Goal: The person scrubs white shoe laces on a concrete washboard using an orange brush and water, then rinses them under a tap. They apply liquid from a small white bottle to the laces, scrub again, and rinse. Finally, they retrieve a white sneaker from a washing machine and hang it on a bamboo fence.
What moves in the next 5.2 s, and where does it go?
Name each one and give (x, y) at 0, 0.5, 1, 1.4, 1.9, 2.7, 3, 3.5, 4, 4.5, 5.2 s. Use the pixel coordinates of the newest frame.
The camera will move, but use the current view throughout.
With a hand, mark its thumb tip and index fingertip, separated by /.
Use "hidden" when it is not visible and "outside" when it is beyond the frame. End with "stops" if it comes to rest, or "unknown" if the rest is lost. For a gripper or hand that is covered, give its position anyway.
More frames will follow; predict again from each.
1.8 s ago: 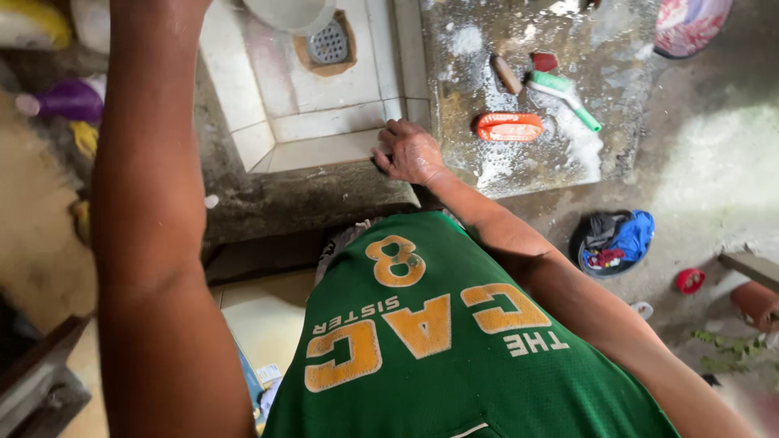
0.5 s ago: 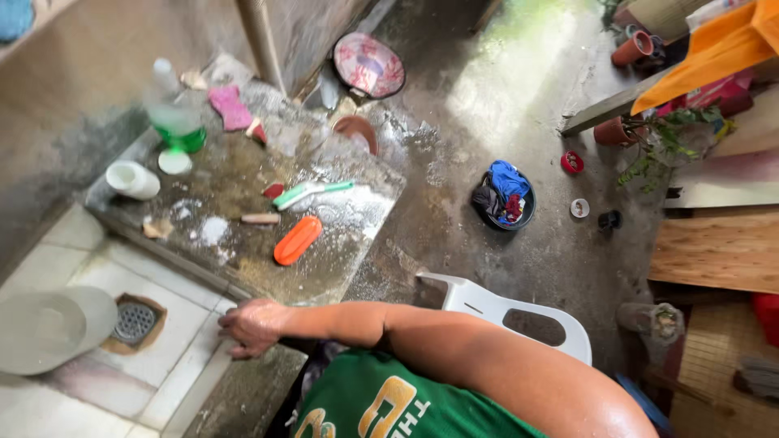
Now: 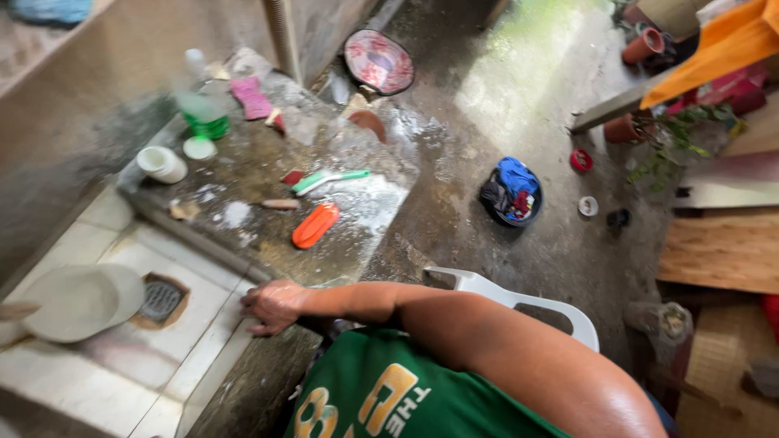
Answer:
small white bottle: hidden outside outside (159, 393) (152, 378) (106, 433) (115, 435) (100, 432) (103, 427) (103, 436) (107, 427)
bunch of white shoelaces: hidden hidden (235, 328) (190, 385) (195, 377) (179, 360) (181, 355) (191, 339) stops
left hand: (130, 401)/(130, 399) outside outside (175, 395)/(149, 383) (157, 384)/(159, 351) (132, 362)/(141, 324) (132, 360)/(146, 318) (139, 348)/(147, 306) (130, 354)/(150, 305) stops
right hand: (247, 332)/(238, 314) (231, 343)/(234, 329) (215, 343)/(220, 329) (161, 365)/(150, 377) (168, 400)/(128, 367) outside/(72, 437) outside outside outside/(54, 435) outside outside/(55, 437)

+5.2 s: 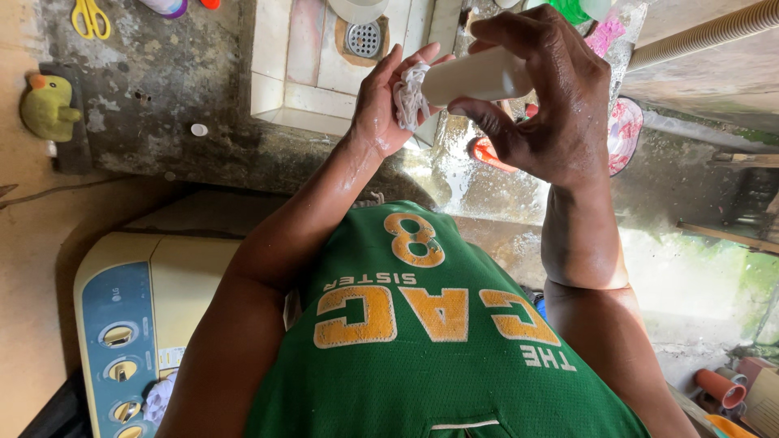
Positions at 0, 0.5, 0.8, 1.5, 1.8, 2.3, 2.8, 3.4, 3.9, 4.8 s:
small white bottle: (475, 78) (470, 81) (469, 83) (475, 77) (473, 108) (444, 108) (428, 103) (453, 90) (444, 87) (385, 111)
bunch of white shoelaces: (410, 96) (409, 99) (409, 100) (403, 113) (387, 122) (361, 135) (370, 119) (369, 125) (358, 140) (326, 181)
left hand: (393, 47)/(435, 44) (391, 52)/(432, 48) (392, 54)/(433, 51) (403, 78)/(421, 66) (368, 74)/(379, 96) (358, 95)/(368, 101) (363, 92)/(371, 107) (356, 79)/(364, 103) (416, 174)/(412, 184) (293, 128)/(315, 144)
right hand: (446, 111)/(486, 37) (446, 112)/(480, 44) (443, 112)/(478, 47) (461, 92)/(501, 40) (481, 105)/(492, 76) (452, 103)/(456, 77) (428, 109)/(444, 72) (465, 85)/(466, 59) (471, 89)/(457, 71) (404, 103)/(375, 109)

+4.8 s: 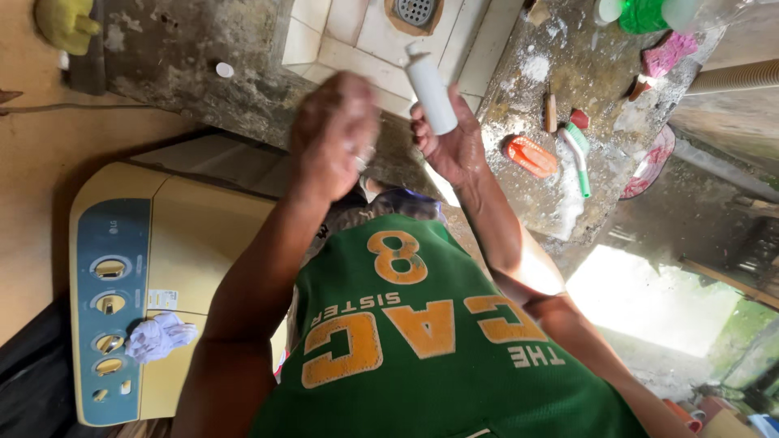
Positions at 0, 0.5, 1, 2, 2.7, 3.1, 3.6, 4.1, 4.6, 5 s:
small white bottle: (430, 91) (279, 1) hidden hidden hidden hidden hidden hidden hidden hidden
bunch of white shoelaces: (364, 158) (278, 180) (262, 184) hidden hidden hidden (257, 268) (333, 268) (369, 263) (366, 261)
beige washing machine lid: (213, 240) (213, 240) (213, 240) (237, 255) (112, 335) stops
white perforated inner spinner cover: hidden hidden hidden hidden (227, 247) (220, 264) (169, 288) (155, 277) stops
left hand: (342, 96)/(359, 117) (244, 145)/(263, 160) (234, 158)/(246, 155) (274, 312)/(287, 316) (282, 303)/(293, 303) (265, 305)/(276, 305) (258, 264)/(242, 241) (265, 222)/(263, 219) (265, 219)/(262, 226) (278, 216)/(274, 217)
right hand: (452, 88)/(419, 87) (273, 18)/outside (272, 2)/outside (286, 255)/(288, 257) (265, 265)/(276, 251) (234, 268)/(254, 275) (191, 270)/(203, 270) (322, 259)/(328, 261) (360, 255)/(362, 259) (357, 253)/(358, 255)

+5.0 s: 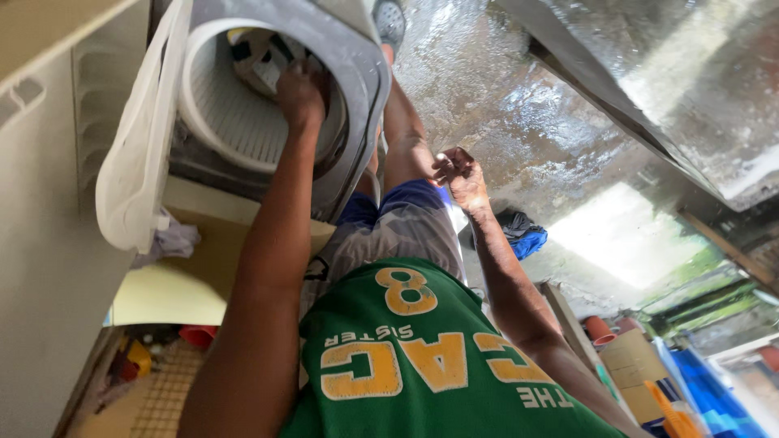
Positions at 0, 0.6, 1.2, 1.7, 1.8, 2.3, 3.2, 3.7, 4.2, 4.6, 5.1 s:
bunch of white shoelaces: (444, 163) (441, 159) (438, 156) (385, 155) (375, 141) hidden hidden hidden hidden hidden hidden
white Nike sneaker: (262, 61) (265, 65) (269, 74) (262, 118) (278, 127) (362, 164) (396, 173) (391, 197) (423, 156) (405, 141) (373, 171)
white Nike sneaker: (297, 62) (297, 62) (297, 62) (297, 62) (297, 62) (297, 62) (281, 59) (254, 64) (267, 70) (261, 108) (265, 205)
left hand: (325, 61)/(316, 62) (270, 67)/(275, 65) (266, 66)/(265, 67) (275, 153)/(269, 143) (295, 178)/(284, 167) (350, 195)/(340, 175) (282, 58)/(284, 57) (299, 55)/(295, 52) (247, 55)/(230, 46) (237, 117)/(231, 90) (288, 231)/(271, 212)
right hand: (436, 149)/(434, 152) (448, 123)/(444, 128) (430, 141)/(430, 144) (387, 146)/(376, 128) (389, 142)/(369, 105) (402, 199)/(400, 137) (452, 212)/(450, 148) (435, 243)/(445, 174) (484, 200)/(481, 141) (468, 181)/(466, 128) (451, 204)/(445, 137)

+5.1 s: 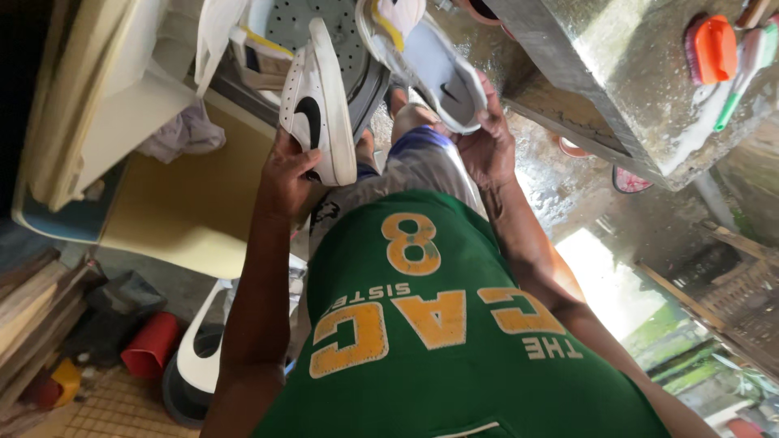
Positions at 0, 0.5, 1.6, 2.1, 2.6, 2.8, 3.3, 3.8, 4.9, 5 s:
beige washing machine lid: (103, 91) (103, 91) (257, 99) (290, 59) (290, 59) (290, 59) (290, 59) (290, 59) hidden hidden
white Nike sneaker: (426, 63) (386, 62) (206, 282) (182, 292) (212, 262) (222, 252) (331, 191) (584, 182) (741, 291) (736, 297)
white Nike sneaker: (316, 107) (289, 145) (253, 330) (225, 341) (253, 331) (252, 333) (333, 296) (578, 273) (749, 291) (741, 294)
left hand: (322, 155)/(313, 128) (320, 164)/(280, 106) (236, 316)/(223, 302) (212, 314)/(202, 302) (246, 292)/(234, 268) (254, 287)/(249, 266) (348, 240)/(335, 218) (556, 230)/(554, 207) (725, 301)/(723, 289) (720, 305)/(718, 293)
right hand: (482, 115)/(474, 71) (451, 109)/(434, 62) (296, 70)/(272, 50) (286, 80)/(285, 49) unknown

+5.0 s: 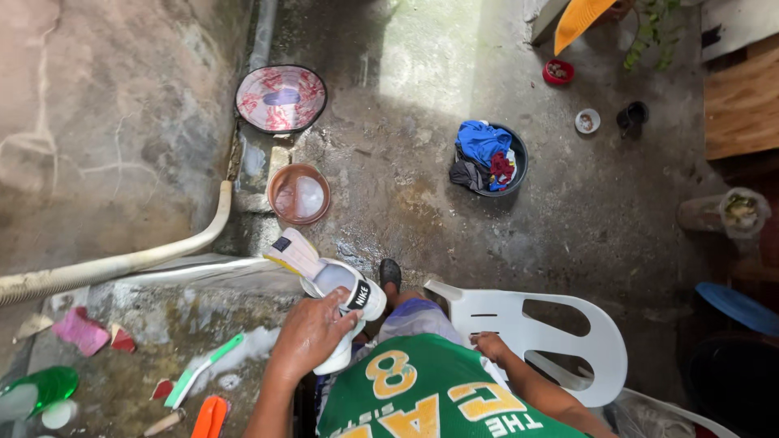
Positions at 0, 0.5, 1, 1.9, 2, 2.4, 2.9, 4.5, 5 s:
white Nike sneaker: (341, 283) (362, 198) (348, 86) outside outside outside outside hidden hidden
white Nike sneaker: (337, 353) (363, 250) (343, 129) outside outside outside outside outside outside
left hand: (358, 317)/(348, 300) (372, 222)/(366, 217) (360, 104)/(355, 99) outside outside outside outside outside outside
right hand: (463, 330)/(465, 337) (473, 227)/(474, 234) (458, 196)/(459, 207) outside outside outside outside unknown

